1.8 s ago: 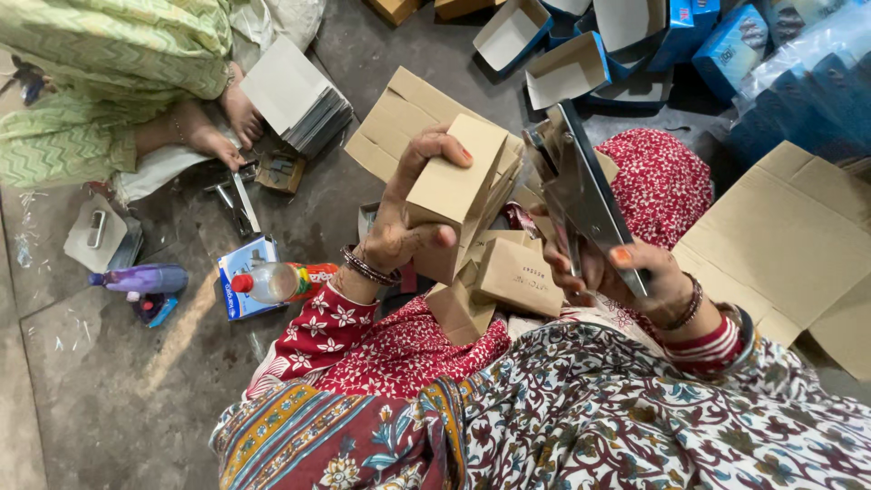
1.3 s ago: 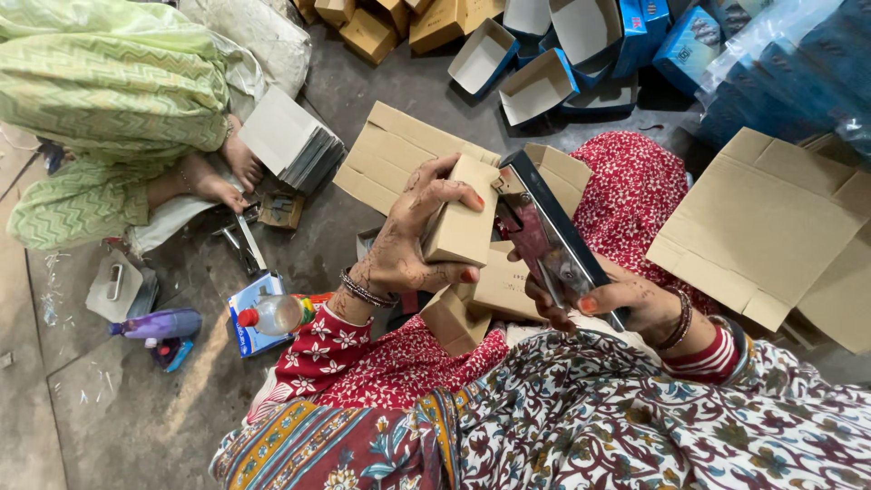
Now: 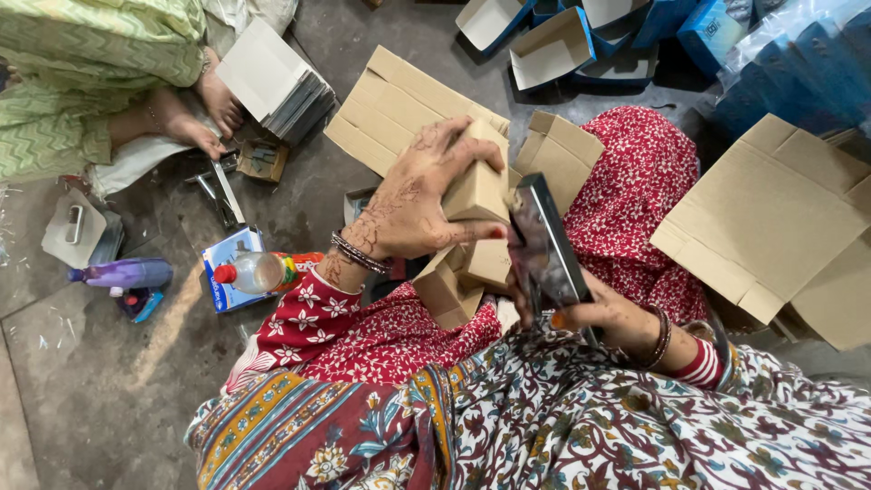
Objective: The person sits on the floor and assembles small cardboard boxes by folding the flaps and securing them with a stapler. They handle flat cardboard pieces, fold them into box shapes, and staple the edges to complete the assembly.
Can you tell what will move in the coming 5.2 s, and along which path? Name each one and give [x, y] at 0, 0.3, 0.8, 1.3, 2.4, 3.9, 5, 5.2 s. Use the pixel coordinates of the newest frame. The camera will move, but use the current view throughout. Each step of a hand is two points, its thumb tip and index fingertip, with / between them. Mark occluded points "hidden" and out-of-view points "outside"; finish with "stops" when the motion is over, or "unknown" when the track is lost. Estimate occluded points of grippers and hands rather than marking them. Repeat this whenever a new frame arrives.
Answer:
black and chrome plier stapler: [547, 249] [613, 168] [442, 140] [451, 153] hidden hidden [579, 222] [567, 222]
small brown cardboard box: [478, 184] [454, 207] hidden hidden hidden hidden hidden hidden
brown cardboard box blank: [558, 157] [558, 157] [558, 157] [543, 171] [540, 256] hidden [583, 148] [577, 164]
left hand: [503, 236]/[495, 161] [487, 214]/[460, 176] [474, 240]/[455, 214] [477, 239]/[468, 208] [478, 167]/[485, 139] [337, 153]/[373, 78] [491, 253]/[495, 159] [497, 259]/[505, 169]
right hand: [564, 323]/[518, 280] [591, 237]/[571, 189] [468, 180]/[465, 117] [573, 128]/[572, 125] [600, 152]/[600, 135] [457, 155]/[457, 103] [608, 290]/[542, 257] [587, 284]/[540, 260]

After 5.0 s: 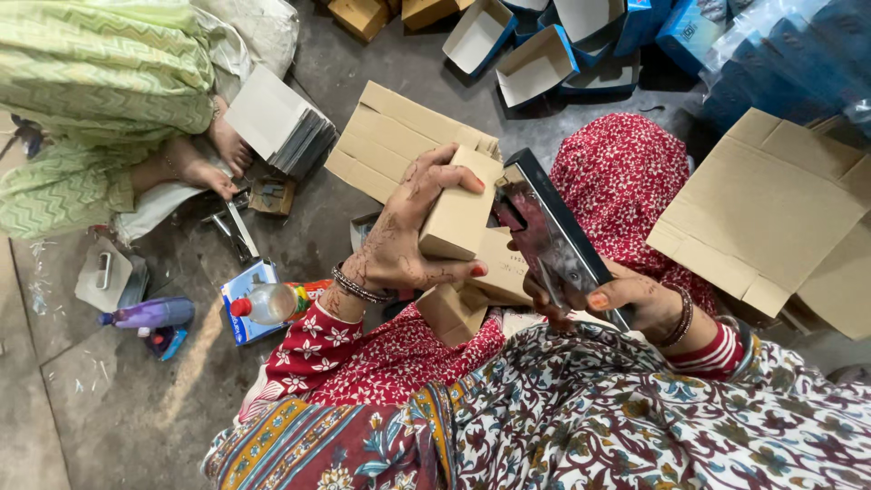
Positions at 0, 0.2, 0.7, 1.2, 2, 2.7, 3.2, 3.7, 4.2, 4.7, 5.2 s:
black and chrome plier stapler: [558, 238] [548, 239] [535, 249] [521, 288] [474, 229] [417, 158] [417, 158] [417, 158] [417, 158] [417, 158] [471, 170]
brown cardboard box blank: [463, 204] [466, 211] [473, 229] [474, 227] [448, 143] [497, 235] [501, 224] [483, 232] [484, 252] [407, 210] [404, 214]
left hand: [478, 275]/[471, 186] [486, 279]/[483, 194] [487, 286]/[486, 201] [484, 290]/[483, 205] [429, 223]/[338, 106] [447, 215]/[476, 162] [433, 218]/[477, 175] [446, 190]/[445, 144] [476, 199]/[470, 144] [362, 192]/[382, 132] [335, 194]/[373, 139]
right hand: [595, 301]/[531, 274] [576, 297]/[530, 277] [550, 322]/[519, 287] [528, 354]/[518, 334] [515, 125]/[483, 131] [529, 192]/[515, 178] [555, 156]/[509, 148] [479, 226]/[484, 165] [487, 195]/[505, 190] [448, 146]/[445, 110] [482, 199]/[484, 165]

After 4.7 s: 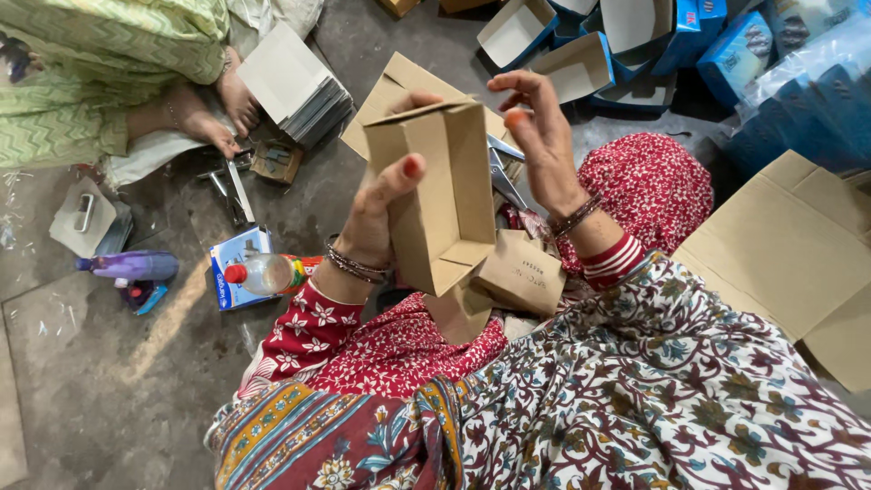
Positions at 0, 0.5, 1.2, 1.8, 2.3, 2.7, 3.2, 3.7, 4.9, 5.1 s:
black and chrome plier stapler: [501, 170] [510, 163] [584, 247] [558, 257] [549, 294] [638, 215] [597, 199] [566, 193] [458, 111] [447, 105]
brown cardboard box blank: [435, 193] [434, 198] [472, 206] [487, 220] [497, 229] [467, 239] stops
brown cardboard box blank: [395, 93] [395, 93] [395, 93] [395, 93] [395, 93] [395, 93] [395, 93] [395, 93] [336, 124] [331, 120]
stack of flat cardboard blanks: [397, 98] [397, 98] [397, 98] [397, 98] [397, 98] [397, 98] [397, 98] [397, 98] [387, 148] [387, 149]
left hand: [415, 166]/[436, 107] [387, 164]/[426, 113] [494, 272]/[511, 192] [507, 283]/[525, 205] [510, 277]/[528, 208] [461, 176]/[472, 159] [372, 158]/[343, 148] [367, 149]/[337, 133] [391, 173]/[366, 152] [407, 173]/[384, 146]
right hand: [494, 134]/[496, 96] [511, 194]/[516, 159] [616, 323]/[545, 263] [570, 333]/[536, 286] [539, 358]/[530, 334] [610, 281]/[591, 221] [581, 257]/[563, 210] [554, 248]/[544, 211] [467, 149]/[461, 134] [463, 149]/[455, 125]

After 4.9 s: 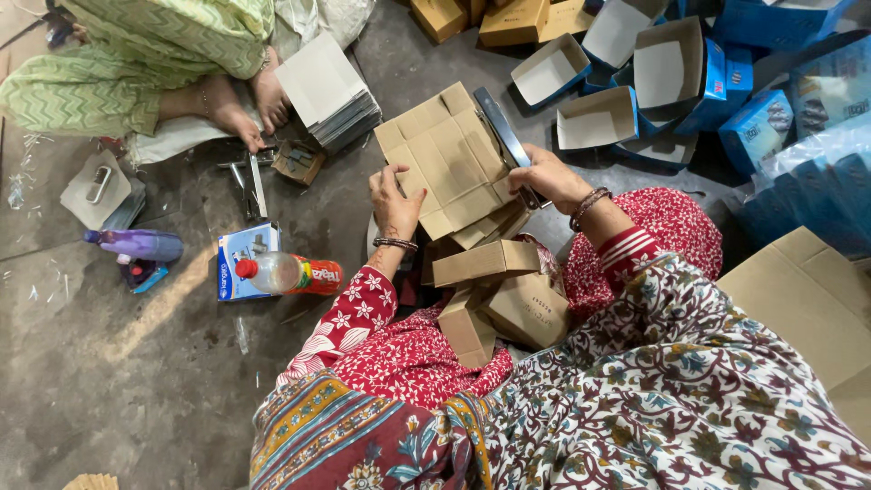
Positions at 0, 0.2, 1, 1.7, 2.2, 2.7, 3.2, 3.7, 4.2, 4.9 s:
black and chrome plier stapler: [506, 143] [497, 136] [478, 161] [558, 131] [555, 135] [549, 140] [541, 149] [541, 149] [528, 143] [657, 230]
brown cardboard box blank: [444, 157] [450, 155] [439, 164] [403, 120] [505, 131] [589, 215] [647, 242] [646, 236] [665, 202] [644, 207]
stack of flat cardboard blanks: [460, 177] [461, 178] [450, 188] [473, 136] stops
left hand: [425, 190]/[404, 167] [442, 193]/[425, 164] [436, 188]/[411, 152] [378, 151]/[384, 138] [465, 133]/[465, 110] [542, 166]/[553, 119] [594, 189]/[599, 157] [587, 216]/[613, 136] [463, 176]/[491, 120] [528, 260]/[558, 185]
right hand: [510, 180]/[504, 165] [506, 180]/[500, 155] [493, 209]/[492, 172] [540, 172]/[540, 141] [606, 123]/[574, 105] [658, 184]/[686, 126] [615, 209]/[674, 165] [625, 171]/[639, 170] [508, 153]/[518, 109] [689, 305]/[609, 250]

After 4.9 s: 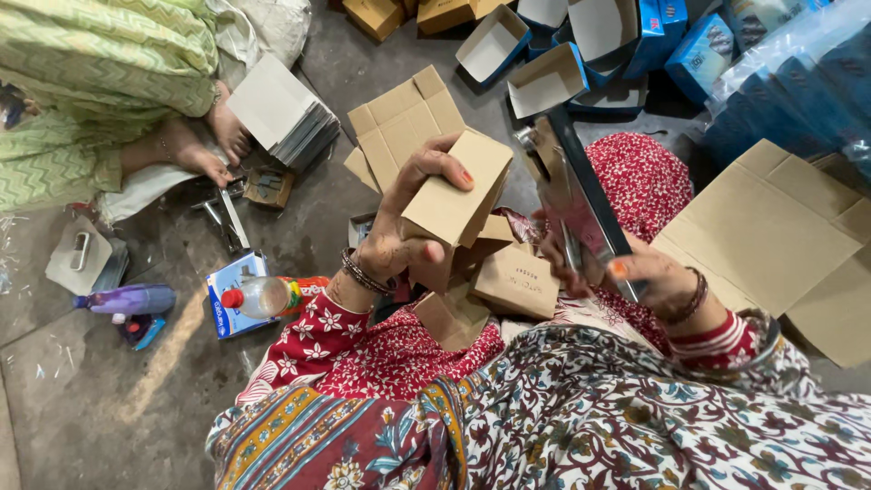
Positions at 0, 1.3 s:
black and chrome plier stapler: [578, 201] [554, 299]
brown cardboard box blank: [456, 193] [500, 229]
left hand: [433, 258]/[459, 178] [506, 291]/[518, 222]
right hand: [619, 269]/[546, 229] [565, 370]/[531, 298]

